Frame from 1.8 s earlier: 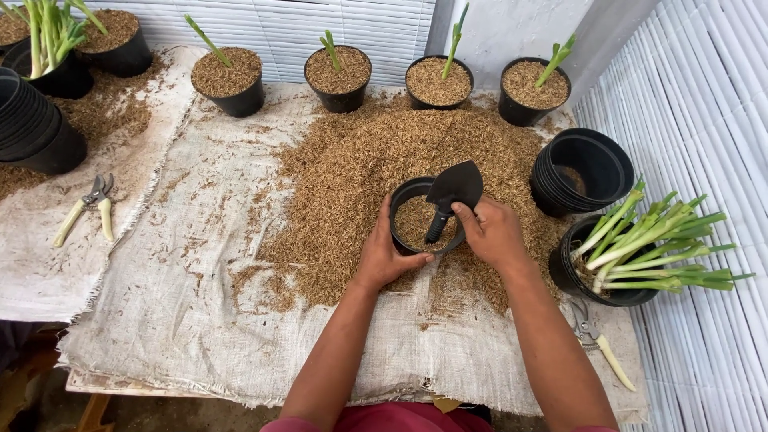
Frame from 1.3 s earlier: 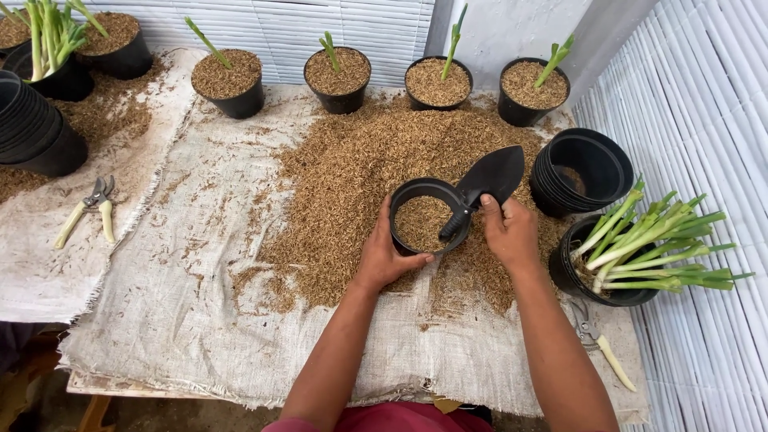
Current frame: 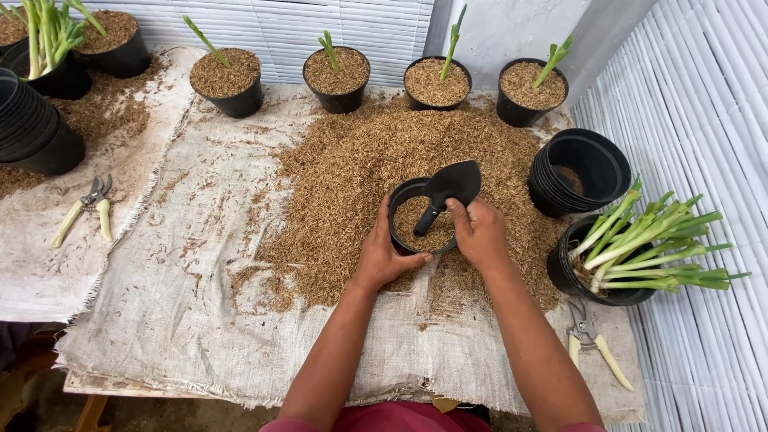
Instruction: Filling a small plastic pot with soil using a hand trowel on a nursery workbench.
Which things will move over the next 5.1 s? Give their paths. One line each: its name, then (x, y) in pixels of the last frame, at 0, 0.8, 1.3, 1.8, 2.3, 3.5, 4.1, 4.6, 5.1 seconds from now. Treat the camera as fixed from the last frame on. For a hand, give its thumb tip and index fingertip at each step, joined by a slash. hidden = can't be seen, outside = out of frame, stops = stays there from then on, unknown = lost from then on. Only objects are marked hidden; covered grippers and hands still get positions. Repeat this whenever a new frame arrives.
black hand trowel: (446, 193) (461, 176) (468, 179) (466, 191) (479, 187) (436, 181) (439, 178) (423, 184) (426, 196)
right hand: (451, 199)/(463, 228) (469, 184)/(476, 214) (477, 186)/(482, 218) (474, 199)/(480, 228) (483, 194)/(489, 222) (443, 188)/(454, 219) (443, 182)/(450, 215) (429, 191)/(443, 220) (433, 199)/(446, 229)

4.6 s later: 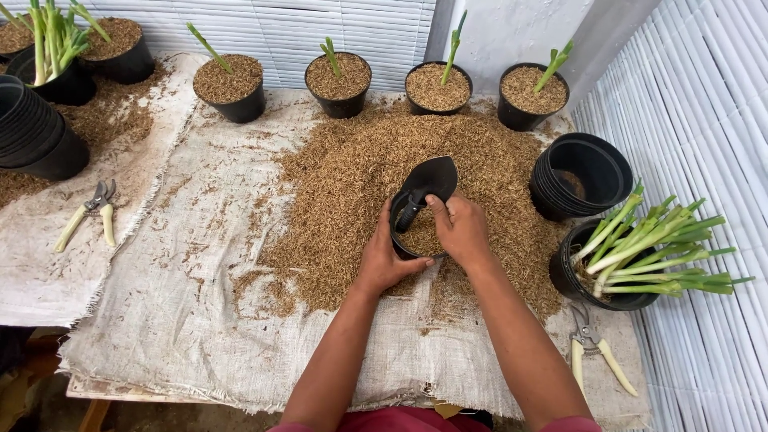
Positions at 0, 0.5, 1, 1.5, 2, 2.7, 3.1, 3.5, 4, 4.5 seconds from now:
black hand trowel: (425, 188) (428, 201) (442, 190) (445, 188) (467, 184) (470, 186) (456, 192) (442, 195) (432, 191) (436, 198)
right hand: (431, 196)/(444, 225) (435, 204)/(447, 233) (448, 198)/(458, 228) (452, 193)/(457, 216) (474, 192)/(478, 205) (480, 195)/(478, 213) (462, 198)/(460, 226) (453, 200)/(455, 227) (443, 199)/(438, 230) (446, 206)/(452, 232)

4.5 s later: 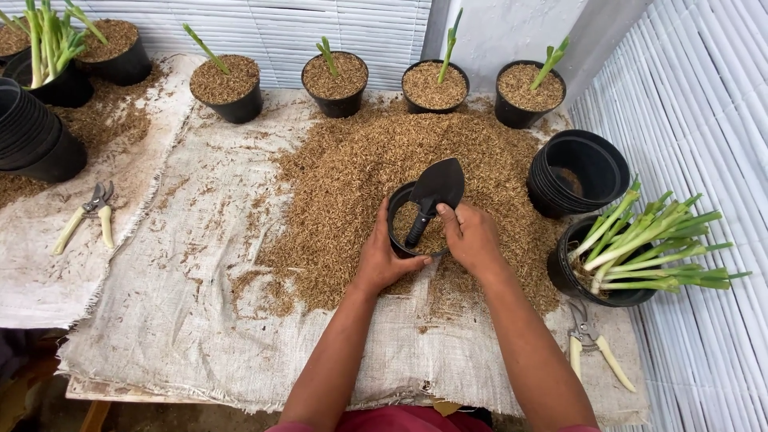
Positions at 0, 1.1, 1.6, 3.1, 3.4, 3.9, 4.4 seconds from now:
black hand trowel: (433, 197) (452, 200) (473, 185) (455, 188) (458, 197) (509, 180) (503, 204)
right hand: (443, 205)/(449, 231) (462, 208)/(461, 232) (485, 195)/(484, 220) (452, 201)/(456, 208) (435, 220)/(447, 233) (517, 203)/(530, 183) (509, 233)/(519, 209)

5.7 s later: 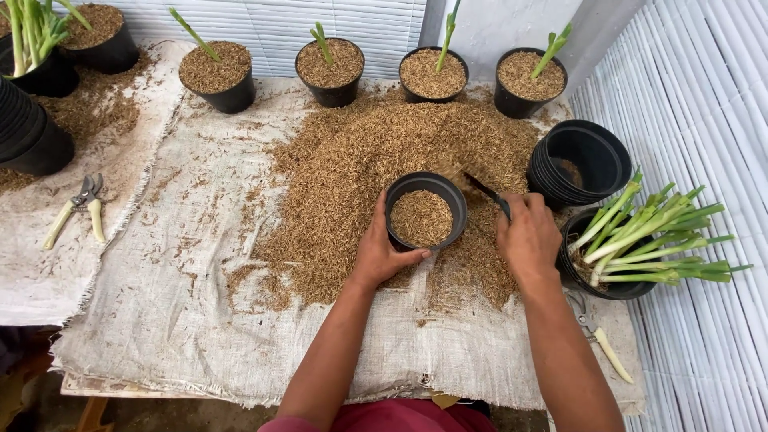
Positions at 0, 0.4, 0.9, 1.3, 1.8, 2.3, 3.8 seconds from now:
black hand trowel: (492, 194) (504, 239) (480, 200) (498, 192) (492, 232) (478, 202) (449, 223)
right hand: (502, 218)/(502, 200) (519, 265)/(525, 261) (478, 217)/(482, 210) (511, 213)/(509, 201) (501, 257)/(506, 251) (472, 219)/(477, 212) (469, 240)/(470, 230)

